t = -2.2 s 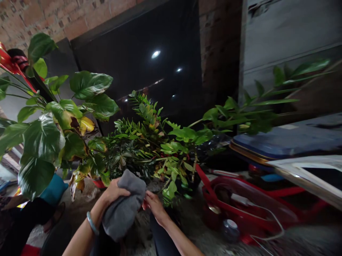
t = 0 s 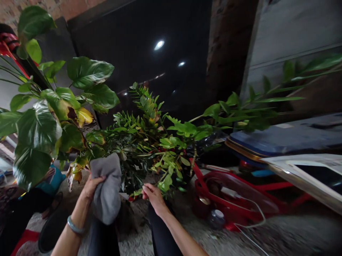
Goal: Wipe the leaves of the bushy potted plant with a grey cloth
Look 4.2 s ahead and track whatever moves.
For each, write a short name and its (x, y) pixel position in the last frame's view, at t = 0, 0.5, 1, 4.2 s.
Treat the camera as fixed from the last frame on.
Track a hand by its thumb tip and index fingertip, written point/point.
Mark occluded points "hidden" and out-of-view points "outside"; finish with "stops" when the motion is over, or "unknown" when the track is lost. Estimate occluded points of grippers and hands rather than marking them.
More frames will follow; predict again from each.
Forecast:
grey cloth: (107, 188) (109, 194) (110, 197) (126, 184)
left hand: (106, 176)/(105, 172) (109, 182)/(108, 176) (110, 185)/(110, 178) (127, 174)/(126, 166)

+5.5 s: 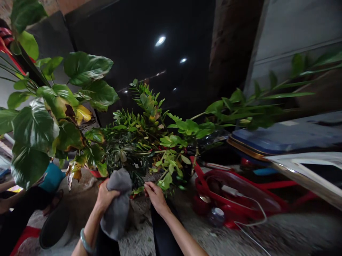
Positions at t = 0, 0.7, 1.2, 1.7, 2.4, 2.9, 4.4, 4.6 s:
grey cloth: hidden (116, 210) (121, 208) (117, 215) (112, 219) (118, 192) (133, 179) (129, 203)
right hand: (143, 184)/(143, 187) (141, 182)/(142, 188) (141, 184)/(142, 191) (137, 175)/(139, 179) unknown

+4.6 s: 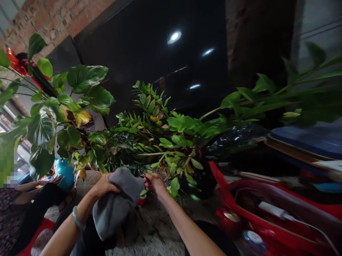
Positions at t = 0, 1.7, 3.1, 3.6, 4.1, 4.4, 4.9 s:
grey cloth: (118, 201) (108, 185) (117, 182) (119, 176) (125, 164) (120, 154) (123, 158)
left hand: (120, 189)/(121, 180) (105, 174)/(104, 168) (111, 175)/(111, 176) (117, 175)/(116, 173) (119, 160)/(117, 156) (116, 150)/(114, 147) (121, 156)/(119, 151)

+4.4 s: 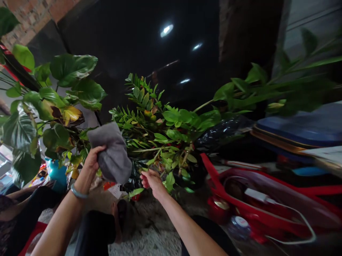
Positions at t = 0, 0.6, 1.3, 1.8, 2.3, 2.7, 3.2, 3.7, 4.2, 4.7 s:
grey cloth: (112, 153) (116, 157) (120, 170) (123, 165) (128, 158) (118, 181) (119, 182) (117, 182) (112, 185) (106, 204)
left hand: (107, 149)/(105, 146) (113, 156)/(111, 150) (117, 163)/(115, 157) (118, 159)/(116, 154) (123, 151)/(121, 146) (117, 172)/(117, 165) (120, 168)/(120, 162) (117, 169)/(117, 163) (112, 171)/(113, 165) (106, 188)/(109, 180)

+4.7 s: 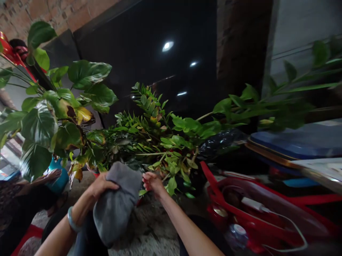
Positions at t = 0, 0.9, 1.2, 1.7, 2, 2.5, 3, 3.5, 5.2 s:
grey cloth: (118, 201) (114, 219) (104, 178) (117, 199) (119, 202) (117, 182) (119, 166) (124, 165) (111, 204)
left hand: (118, 186)/(120, 179) (116, 208)/(119, 199) (101, 172)/(101, 166) (117, 188)/(117, 183) (120, 191)/(120, 185) (114, 174)/(113, 169) (116, 160)/(114, 156) (119, 159)/(117, 154) (113, 186)/(113, 180)
right hand: (141, 174)/(142, 178) (130, 170)/(133, 172) (131, 169)/(134, 172) (134, 170)/(137, 175) (133, 168)/(137, 174) (133, 169)/(134, 166) (134, 175)/(134, 171) (138, 178)/(137, 174) (142, 173)/(141, 169)

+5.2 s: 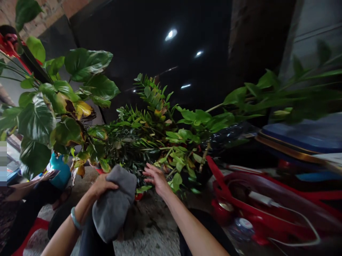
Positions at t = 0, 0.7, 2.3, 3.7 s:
grey cloth: (114, 201) (114, 152) (136, 182) (126, 215)
left hand: (117, 183)/(116, 177) (111, 151)/(107, 147) (132, 175)/(134, 166) (121, 198)/(120, 194)

